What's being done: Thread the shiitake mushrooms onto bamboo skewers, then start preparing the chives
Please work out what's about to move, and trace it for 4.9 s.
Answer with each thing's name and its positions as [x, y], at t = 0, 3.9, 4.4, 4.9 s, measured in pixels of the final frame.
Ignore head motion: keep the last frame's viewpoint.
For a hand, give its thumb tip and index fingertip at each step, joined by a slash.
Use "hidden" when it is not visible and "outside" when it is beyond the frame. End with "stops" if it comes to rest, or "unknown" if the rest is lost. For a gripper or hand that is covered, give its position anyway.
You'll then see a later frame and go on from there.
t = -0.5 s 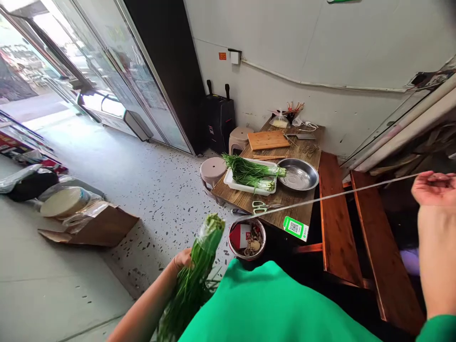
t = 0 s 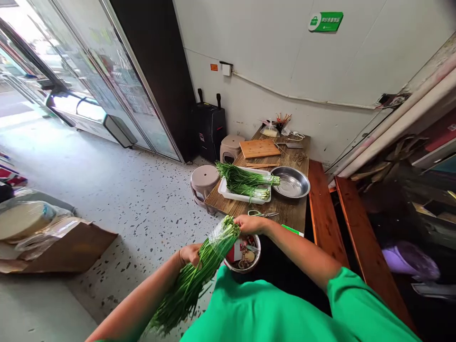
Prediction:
large bunch of green chives: [196, 273] hidden hidden [217, 246]
clear plastic binding strip: [223, 230] [243, 237] [241, 239] hidden
right hand: [228, 236]/[226, 233] [241, 239]/[241, 236] [241, 240]/[241, 237] [217, 235]/[221, 222]

